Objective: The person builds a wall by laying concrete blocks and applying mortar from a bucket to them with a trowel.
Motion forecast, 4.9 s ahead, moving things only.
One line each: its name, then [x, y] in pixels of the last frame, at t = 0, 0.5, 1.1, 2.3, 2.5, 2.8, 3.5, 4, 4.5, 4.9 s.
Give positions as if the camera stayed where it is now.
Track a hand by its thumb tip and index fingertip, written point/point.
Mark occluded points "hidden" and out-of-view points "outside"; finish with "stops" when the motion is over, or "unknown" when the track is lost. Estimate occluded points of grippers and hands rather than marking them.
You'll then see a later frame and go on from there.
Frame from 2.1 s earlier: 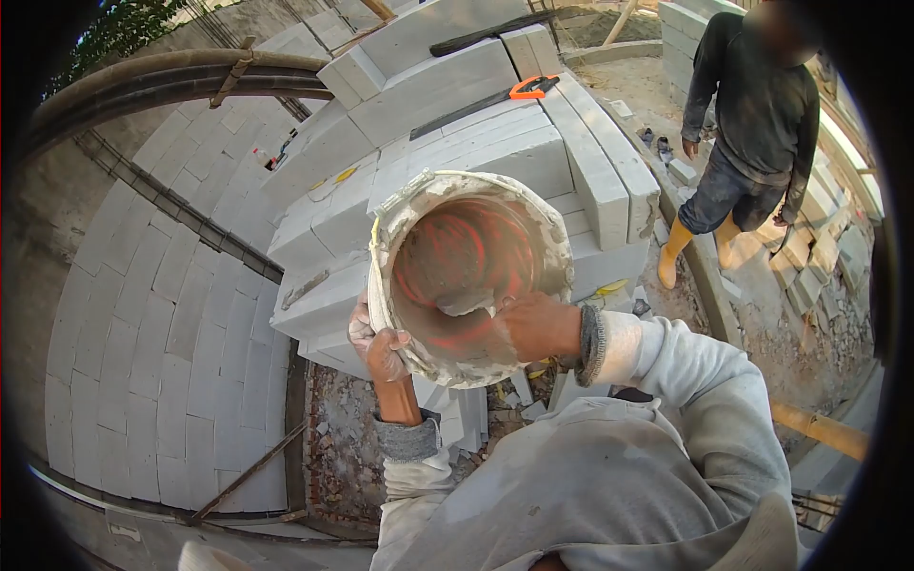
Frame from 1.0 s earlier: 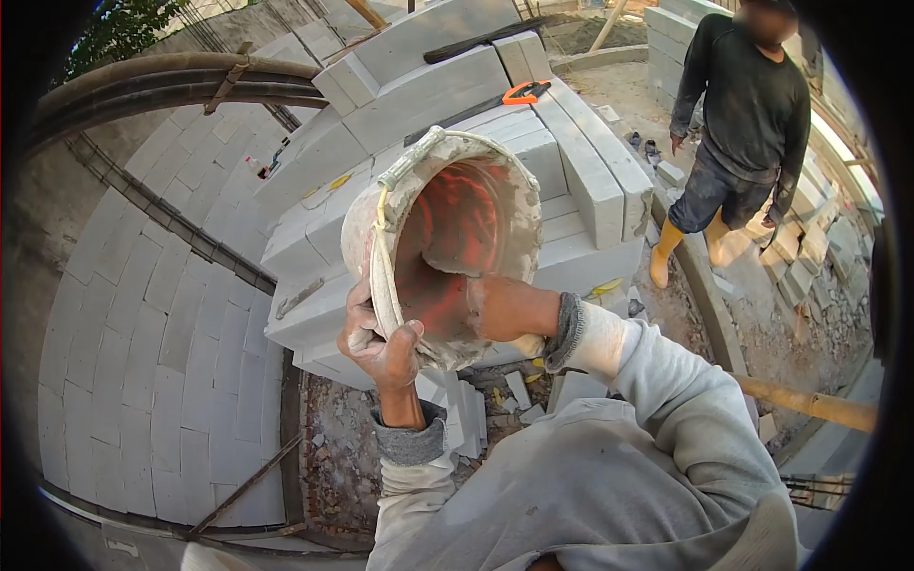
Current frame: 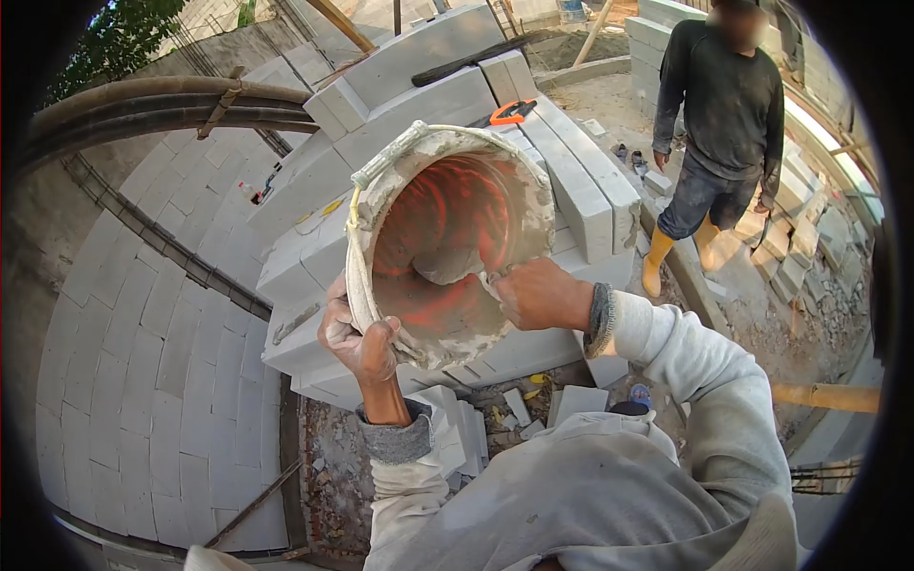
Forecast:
mortar-caked red bucket: [451, 243] [456, 233] [476, 216] [402, 252] [422, 251] [452, 254] [401, 262] [449, 246] [508, 206] [676, 132]
wooden-handled trowel: [468, 268] [472, 273] [500, 229] [446, 267] [491, 256] [452, 318] [386, 294] [427, 284] [667, 263] [759, 191]
left hand: [389, 317]/[368, 322] [396, 316]/[374, 320] [450, 317]/[425, 319] [364, 328]/[348, 323] [374, 330]/[353, 327] [384, 325]/[366, 313] [385, 369]/[350, 338] [413, 353]/[381, 323] [436, 256]/[423, 220] [627, 141]/[614, 126]
right hand: [504, 299]/[497, 274] [508, 302]/[505, 281] [523, 287]/[525, 281] [483, 266]/[463, 293] [503, 271]/[504, 291] [476, 311]/[451, 336] [425, 286]/[388, 286] [470, 285]/[430, 279] [721, 284]/[685, 287] [793, 230]/[770, 233]

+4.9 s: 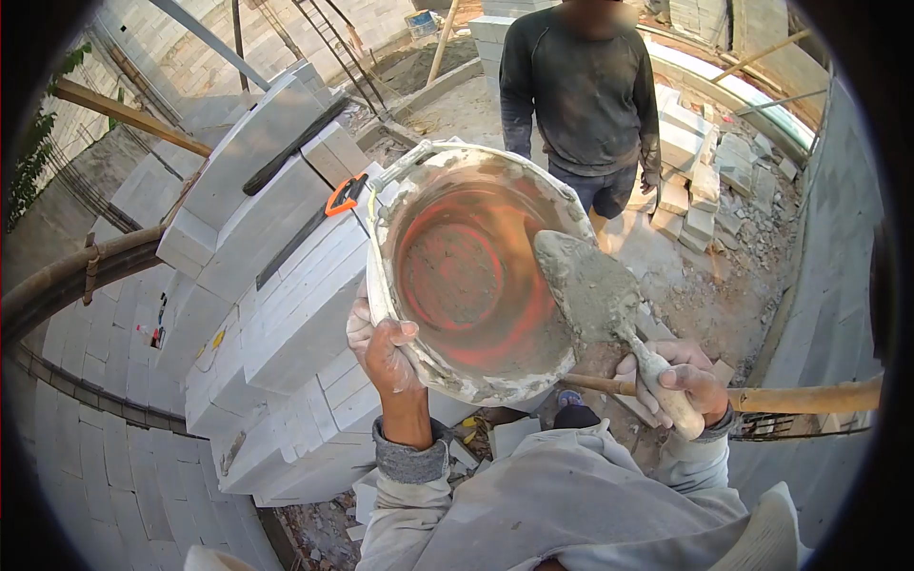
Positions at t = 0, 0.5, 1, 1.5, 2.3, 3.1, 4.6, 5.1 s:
mortar-caked red bucket: [478, 274] [596, 171] [609, 120] [610, 94] [606, 104] [597, 158] hidden hidden
wooden-handled trowel: [614, 317] [572, 182] [602, 141] [598, 131] [581, 161] [709, 172] [442, 225] [434, 230]
light grey concrete block: [412, 274] [412, 274] [412, 274] [412, 274] [412, 274] [412, 274] [409, 215] [405, 217]
left hand: [406, 329]/[388, 310] [526, 193]/[505, 182] [565, 144]/[547, 136] [568, 122]/[548, 119] [568, 140]/[537, 120] [558, 167]/[540, 140] [480, 318]/[481, 319] [485, 313]/[482, 317]
right hand: [665, 371]/[632, 371] [589, 233]/[593, 225] [618, 188]/[618, 168] [619, 181]/[622, 174] [607, 169]/[586, 190] [745, 208]/[724, 191] [457, 277]/[464, 243] [455, 282]/[462, 243]

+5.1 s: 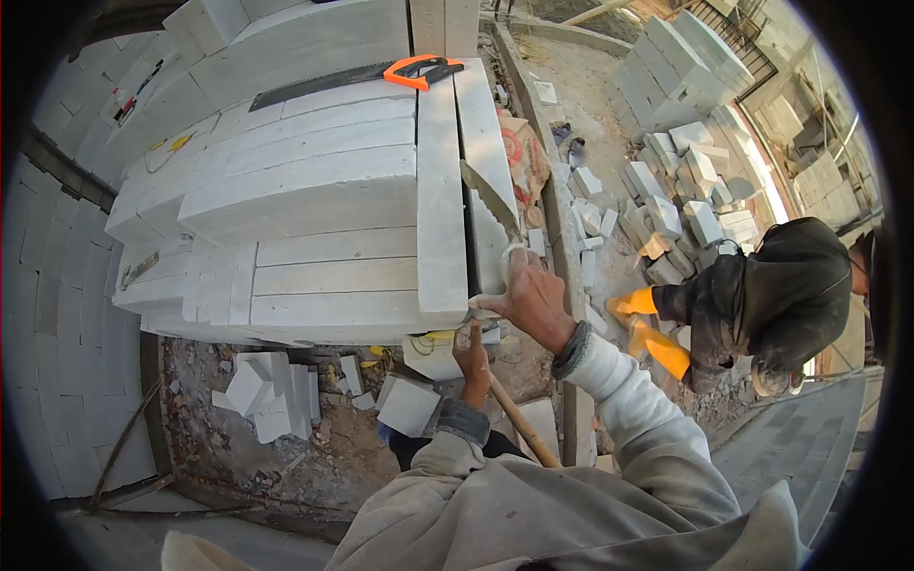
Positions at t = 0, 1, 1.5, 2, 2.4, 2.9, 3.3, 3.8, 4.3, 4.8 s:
wooden-handled trowel: [503, 221] [533, 291] [756, 371] [678, 374] [661, 349] [668, 96] [796, 371] [654, 148] [624, 322] [538, 223]
light grey concrete block: [488, 193] [493, 272] [528, 266] [542, 165] [555, 162] [548, 179] [529, 183] [526, 198] [521, 205] [520, 210]
left hand: [475, 322]/[466, 316] [474, 349]/[514, 345] [488, 330]/[526, 316] [494, 214]/[550, 203] [507, 203]/[565, 194] [494, 219]/[551, 207] [478, 230]/[532, 212] [475, 246]/[524, 225] [474, 254]/[520, 231] [477, 264]/[518, 238]
right hand: [479, 303]/[521, 263] [517, 384]/[559, 342] [693, 436]/[703, 409] [735, 417]/[755, 379] [731, 398]/[743, 354] [765, 203]/[769, 171] [830, 382]/[773, 415] [702, 107]/[670, 197] [752, 354]/[766, 310] [676, 255]/[690, 252]

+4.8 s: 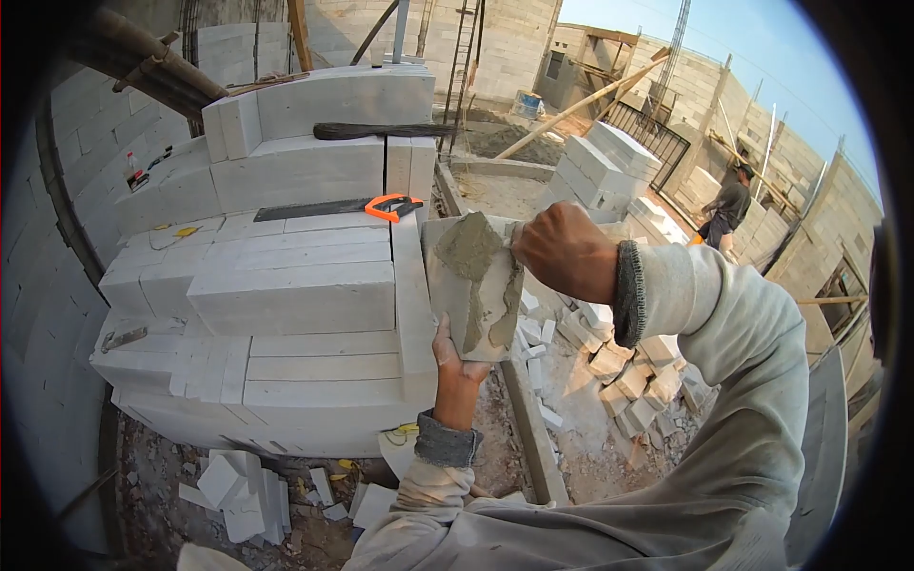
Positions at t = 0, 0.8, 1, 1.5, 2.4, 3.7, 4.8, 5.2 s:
wooden-handled trowel: [481, 246] [335, 302] [310, 311] [284, 267] hidden hidden hidden hidden
light grey concrete block: [471, 285] [469, 282] [465, 283] [465, 268] [477, 272] [61, 464] hidden hidden
right hand: [540, 252]/[546, 249] [331, 317]/[348, 325] [292, 317]/[297, 316] [326, 372]/[323, 333] [473, 312]/[451, 309] [245, 512]/[204, 457] unknown

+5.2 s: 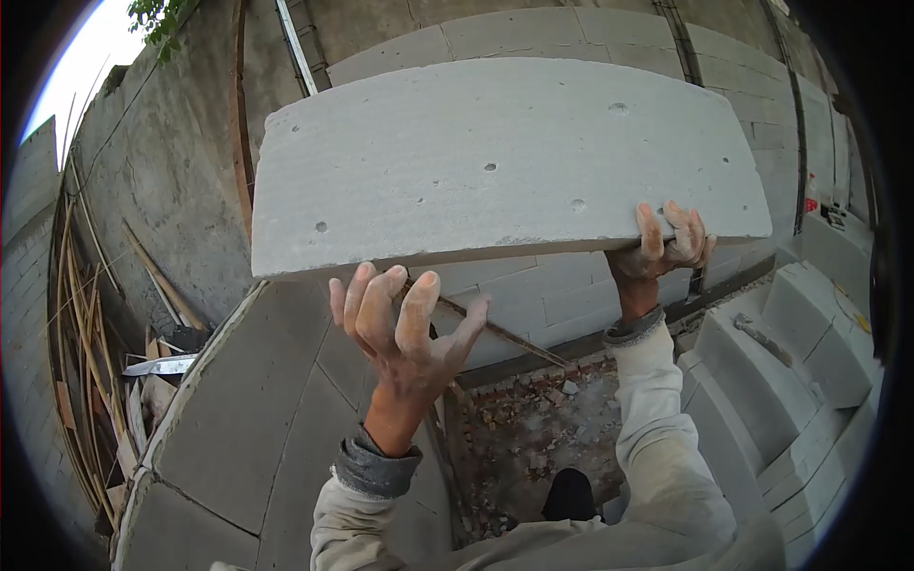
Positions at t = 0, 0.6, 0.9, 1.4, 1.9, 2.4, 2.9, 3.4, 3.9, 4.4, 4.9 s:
light grey concrete block: [507, 164] [396, 102] [352, 92] [263, 123] [257, 177] [275, 206] [288, 214] [293, 212] [294, 214] [279, 216] [277, 217]
left hand: [473, 286]/[414, 239] [384, 106]/[394, 88] [316, 74]/[344, 45] [217, 120]/[214, 74] [228, 171]/[202, 150] [247, 183]/[201, 190] [261, 195]/[215, 212] [275, 189]/[229, 208] [269, 194]/[225, 209] [265, 200]/[223, 212] [263, 201]/[221, 214]
right hand: [598, 221]/[635, 218] [447, 115]/[479, 98] [376, 94]/[406, 68] [292, 115]/[294, 72] [280, 153]/[261, 134] [278, 171]/[268, 175] [287, 183]/[281, 190] [291, 185]/[277, 191] stops

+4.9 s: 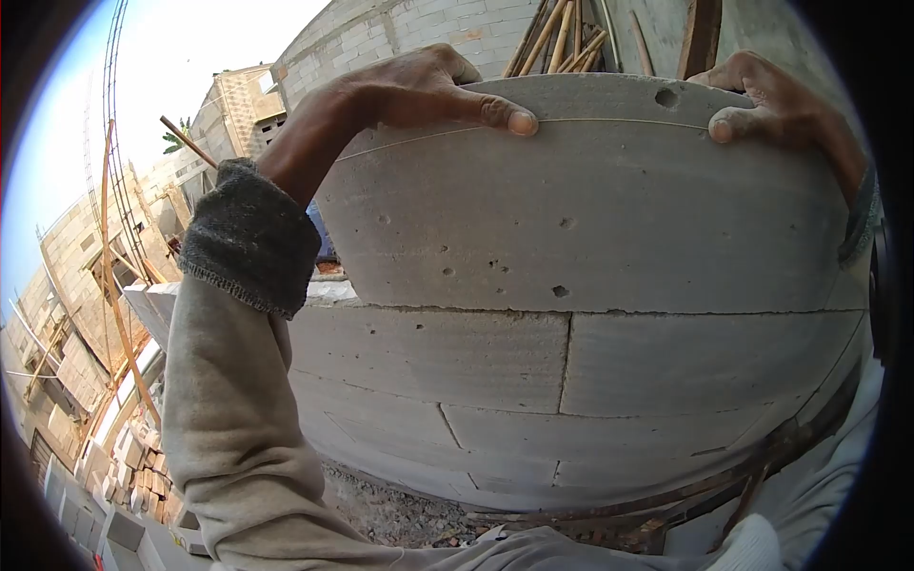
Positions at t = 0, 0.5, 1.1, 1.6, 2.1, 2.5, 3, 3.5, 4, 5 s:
light grey concrete block: [586, 200] [550, 203] [641, 202] [651, 203] [604, 207] [570, 209] [484, 214] [497, 233] stops
left hand: [521, 135]/[468, 101] [315, 188]/[287, 149] [335, 226]/[353, 201] [336, 227]/[360, 199] [342, 232]/[363, 204] [333, 242]/[359, 205] [349, 315]/[367, 232] [348, 321]/[373, 232] [356, 322]/[376, 228] [364, 316]/[380, 245]
right hand: [717, 141]/[699, 115] [741, 109]/[739, 75] unknown

